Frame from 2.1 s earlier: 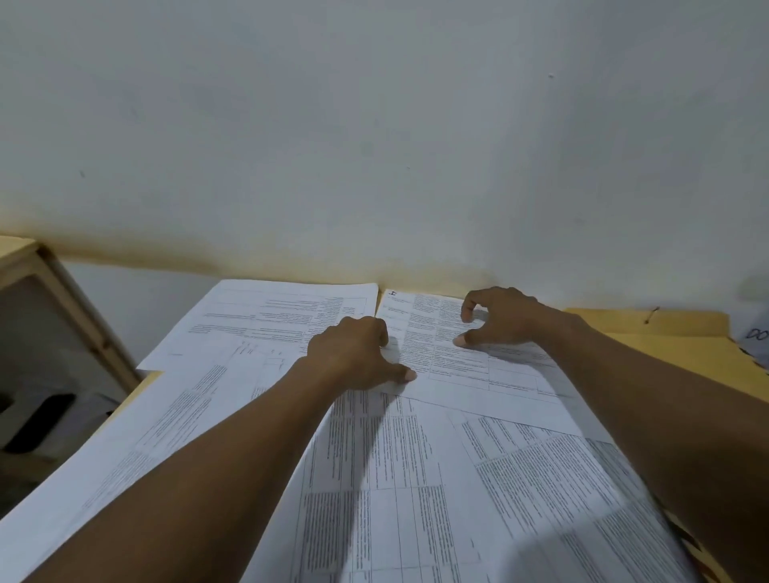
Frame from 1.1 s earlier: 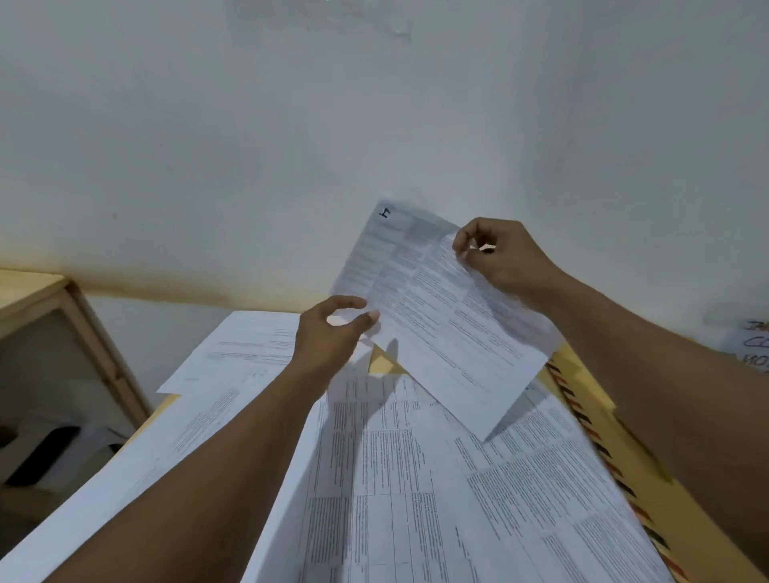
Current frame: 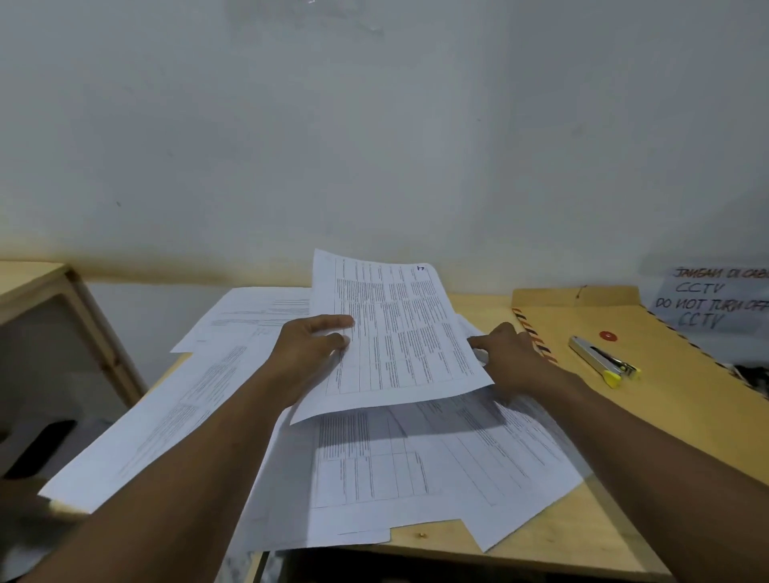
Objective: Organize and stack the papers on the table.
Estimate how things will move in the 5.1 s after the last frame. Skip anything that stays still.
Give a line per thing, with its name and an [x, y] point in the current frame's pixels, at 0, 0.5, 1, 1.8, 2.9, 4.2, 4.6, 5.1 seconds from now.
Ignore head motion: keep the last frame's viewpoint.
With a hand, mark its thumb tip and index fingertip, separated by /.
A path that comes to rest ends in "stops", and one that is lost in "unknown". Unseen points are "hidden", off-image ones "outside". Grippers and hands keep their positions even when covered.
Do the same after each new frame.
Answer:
printed paper sheet marked 4 (top of stack): [384, 337] [388, 340] [410, 350] [403, 339] [328, 351] [385, 341] [371, 335] [314, 333]
printed paper sheet: [499, 445] [503, 436] [503, 420] [449, 431] hidden hidden hidden hidden
printed paper sheet: [390, 463] [390, 463] [390, 463] [390, 463] [408, 460] [485, 384] hidden hidden
left hand: [347, 339]/[355, 322] [349, 342]/[356, 326] [372, 338]/[379, 322] [368, 325]/[375, 302] [274, 354]/[290, 334] [343, 332]/[348, 316] [325, 324]/[334, 305] [263, 338]/[273, 315]
right hand: [471, 366]/[458, 344] [466, 365]/[472, 340] [494, 306]/[484, 301] [449, 289]/[444, 289] [411, 364]/[424, 329] [447, 276]/[446, 273] [418, 307]/[417, 297] [374, 309]/[361, 299]

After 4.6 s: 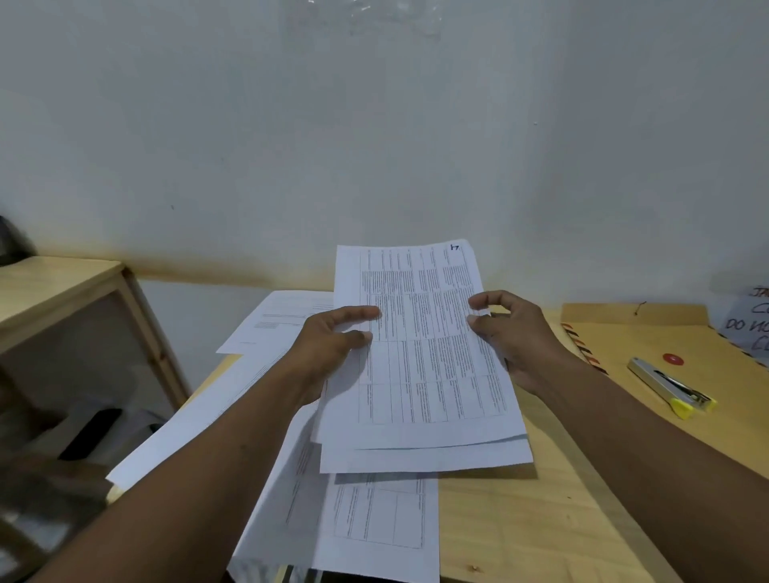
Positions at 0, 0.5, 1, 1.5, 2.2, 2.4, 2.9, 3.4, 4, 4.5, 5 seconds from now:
printed paper sheet marked 4 (top of stack): [417, 346] [359, 342] [325, 370] [345, 381] [393, 375] [388, 371] [369, 350] [274, 370] [309, 389] [325, 383] [368, 382]
printed paper sheet: [373, 511] [373, 511] [359, 502] [444, 475] [481, 407] [479, 434] hidden hidden hidden hidden hidden
printed paper sheet: [204, 415] [204, 415] [204, 415] [204, 415] [204, 415] [204, 415] [204, 415] [250, 500] [377, 392] [391, 389] [441, 446]
left hand: [370, 334]/[380, 314] [309, 344]/[319, 322] [277, 372]/[292, 351] [297, 369]/[312, 348] [346, 359]/[357, 340] [341, 354]/[355, 337] [315, 352]/[327, 331] [212, 377]/[229, 362] [249, 379]/[271, 368] [261, 376]/[284, 359] [316, 366]/[329, 353]
right hand: [467, 320]/[466, 309] [421, 320]/[408, 310] [412, 382]/[427, 350] [441, 346]/[438, 326] [482, 303]/[465, 290] [457, 291]/[451, 292] [422, 315]/[407, 304] [359, 380]/[365, 369] [385, 369]/[413, 336] [418, 342]/[417, 319] [419, 334]/[423, 311]

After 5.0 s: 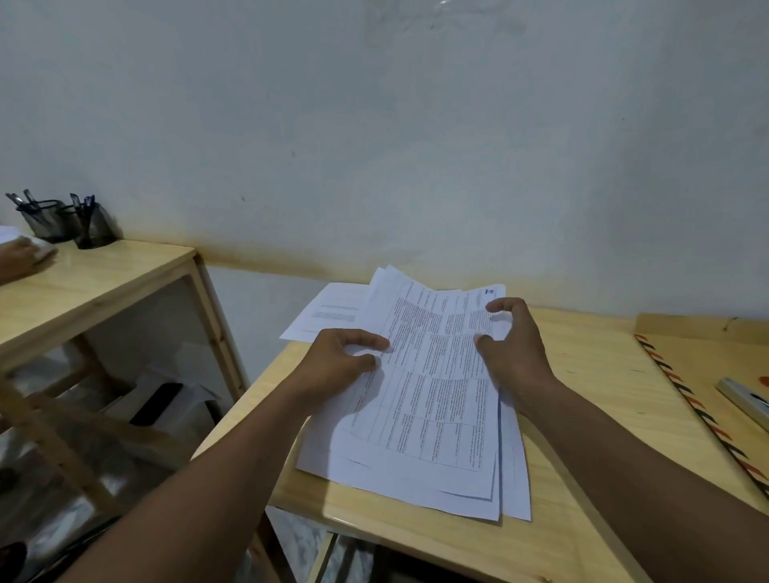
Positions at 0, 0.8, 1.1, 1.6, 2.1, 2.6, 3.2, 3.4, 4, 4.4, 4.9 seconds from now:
printed paper sheet marked 4 (top of stack): [427, 379] [364, 365] [351, 372] [399, 369] [412, 359] [430, 361] [489, 312] [513, 304] [534, 269] [549, 260] [554, 265]
printed paper sheet: [334, 310] [430, 304] [435, 313] [484, 372] [492, 351] [503, 376] hidden hidden hidden hidden hidden
left hand: [376, 358]/[390, 346] [301, 353]/[316, 335] [296, 354]/[313, 335] [345, 347]/[362, 331] [352, 338]/[369, 323] [368, 339]/[386, 324] [425, 315]/[424, 291] [444, 306]/[453, 289] [477, 256]/[489, 247] [498, 247]/[507, 233] [509, 273]/[522, 253]
right hand: [481, 334]/[487, 311] [453, 334]/[449, 316] [437, 350]/[437, 330] [492, 353]/[516, 333] [495, 312]/[509, 291] [477, 330]/[492, 311] [520, 269]/[522, 250] [546, 261]/[545, 246] [582, 254]/[577, 252] [608, 253]/[603, 244] [605, 290]/[595, 278]

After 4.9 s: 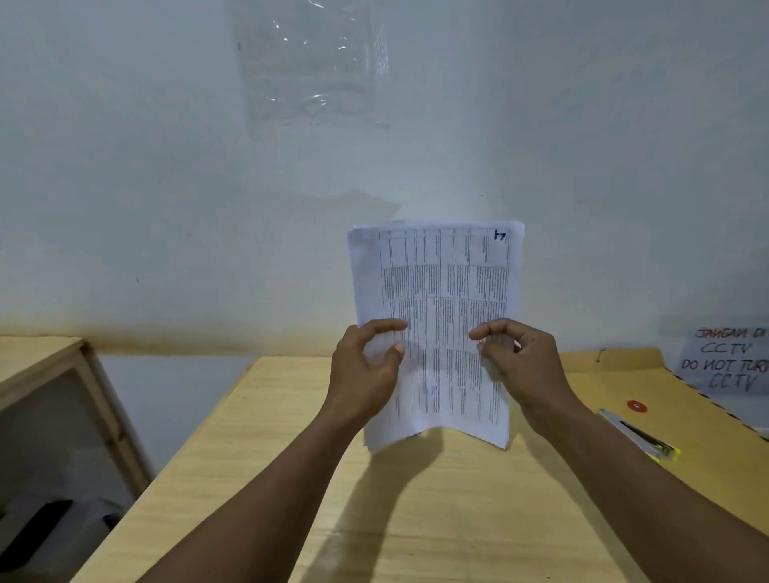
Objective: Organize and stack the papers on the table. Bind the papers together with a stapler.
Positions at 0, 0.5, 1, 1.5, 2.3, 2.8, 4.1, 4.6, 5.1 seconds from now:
printed paper sheet marked 4 (top of stack): [437, 331] [437, 335] [443, 337] [464, 406] [493, 492] [507, 501] [513, 527] [525, 512] [525, 506]
gray and yellow stapler: [640, 436] [640, 436] [640, 436] [640, 436] [640, 436] [640, 436] [589, 323] [513, 345] [484, 328]
left hand: [400, 342]/[407, 322] [385, 355]/[406, 338] [391, 369]/[413, 352] [394, 346]/[413, 335] [445, 403]/[462, 398] [450, 390]/[470, 378] [454, 406]/[470, 395] [449, 395]/[469, 379] [452, 388]/[461, 370]
right hand: [485, 348]/[473, 339] [493, 357]/[474, 354] [506, 369]/[483, 363] [531, 398]/[509, 396] [484, 357]/[473, 354] [482, 367]/[473, 353] [585, 334]/[584, 333] [508, 341]/[512, 341] [482, 327]/[475, 333]

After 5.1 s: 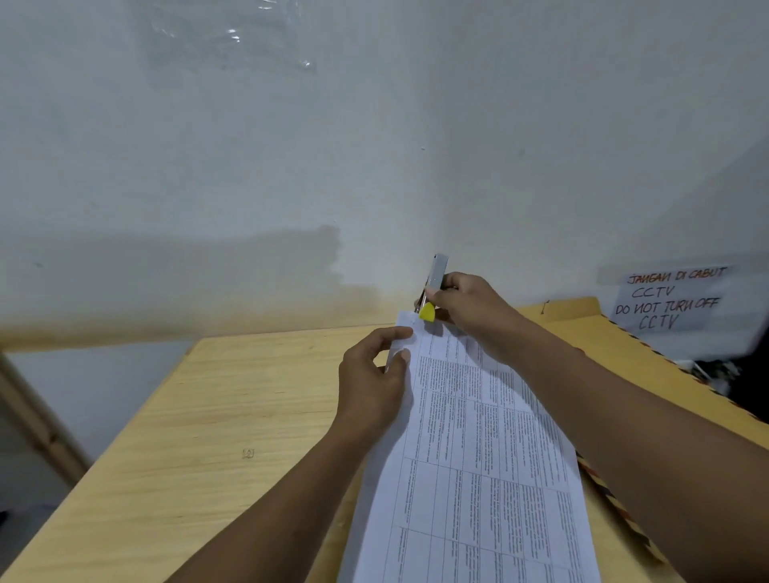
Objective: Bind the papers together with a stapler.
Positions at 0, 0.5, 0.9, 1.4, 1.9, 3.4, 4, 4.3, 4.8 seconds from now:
printed paper sheet marked 4 (top of stack): [475, 457] [467, 455] [466, 455] [463, 457] [461, 456] [429, 455] [463, 438] stops
gray and yellow stapler: [433, 288] [422, 292] [418, 296] [417, 296] [416, 295] [414, 385] stops
brown envelope with striped border: [631, 385] [631, 385] [631, 385] [631, 385] [631, 385] [631, 385] [631, 385] [631, 385] [684, 441]
left hand: [401, 351]/[409, 332] [400, 350]/[407, 331] [400, 350]/[405, 330] [399, 355]/[406, 340] [399, 354]/[406, 339] [360, 384]/[371, 373] [474, 364]/[477, 350] [514, 380]/[520, 364] [519, 391]/[522, 384]
right hand: [429, 287]/[422, 294] [416, 292]/[413, 296] [413, 299]/[409, 299] [410, 300]/[406, 296] [411, 300]/[408, 297] [413, 385]/[415, 364] [532, 376]/[535, 361] [550, 389]/[557, 375] [539, 408]/[543, 385]

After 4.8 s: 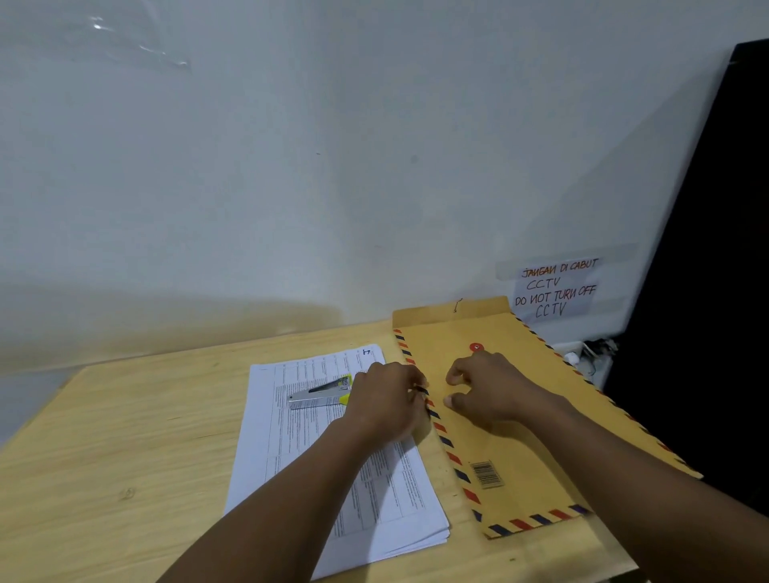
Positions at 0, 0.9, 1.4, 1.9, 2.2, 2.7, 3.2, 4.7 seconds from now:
brown envelope with striped border: [523, 421] [512, 421] [514, 419] [515, 423] [511, 416] [496, 352] [474, 340] [498, 410]
left hand: [421, 387]/[426, 380] [424, 398]/[427, 393] [436, 395]/[436, 383] [443, 401]/[441, 388] [430, 368]/[423, 354] [413, 329]/[412, 315] [417, 322]/[403, 294] [450, 409]/[444, 405]
right hand: [441, 401]/[447, 379] [460, 394]/[473, 363] [488, 386]/[538, 364] [544, 375]/[557, 355] [546, 359]/[537, 344] [493, 322]/[497, 306] [465, 337]/[480, 345] [498, 390]/[480, 374]

